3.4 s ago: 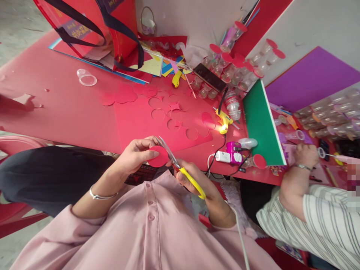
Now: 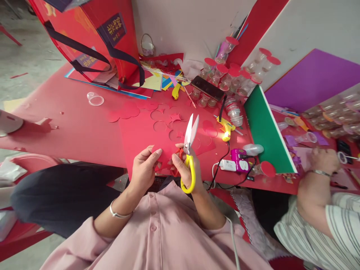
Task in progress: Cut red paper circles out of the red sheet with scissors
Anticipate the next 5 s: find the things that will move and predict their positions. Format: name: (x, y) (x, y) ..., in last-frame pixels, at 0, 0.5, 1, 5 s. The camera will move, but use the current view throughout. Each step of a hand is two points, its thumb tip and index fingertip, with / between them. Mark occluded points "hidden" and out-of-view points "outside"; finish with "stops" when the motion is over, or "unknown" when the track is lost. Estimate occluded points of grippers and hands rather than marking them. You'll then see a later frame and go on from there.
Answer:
scissors with yellow and red handles: (187, 153) (187, 169) (178, 173) (177, 176)
red paper circle: (161, 157) (154, 160) (158, 156) (160, 162)
left hand: (165, 149)/(161, 155) (157, 150)/(151, 151) (159, 151)/(156, 157) (164, 158)/(160, 161)
right hand: (171, 154)/(174, 148) (192, 167)/(175, 168) (189, 169)/(164, 178) (176, 183)/(168, 176)

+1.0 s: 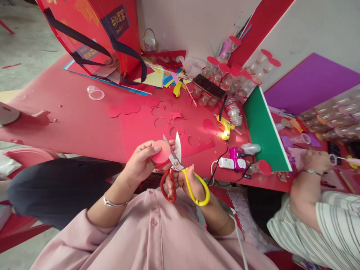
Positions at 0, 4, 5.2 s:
red paper circle: (160, 151) (162, 158) (168, 157)
left hand: (162, 147)/(158, 152) (166, 153)/(162, 156) (171, 159)/(168, 158)
right hand: (191, 164)/(165, 174) (179, 177)/(170, 171) unknown

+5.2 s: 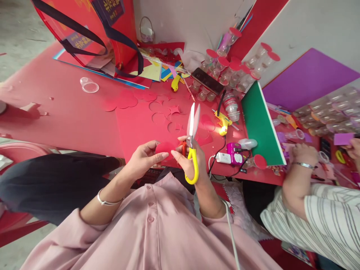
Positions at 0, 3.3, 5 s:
red paper circle: (165, 151) (170, 133) (171, 136)
left hand: (169, 153)/(165, 153) (176, 128)/(165, 132) (176, 134)/(169, 136)

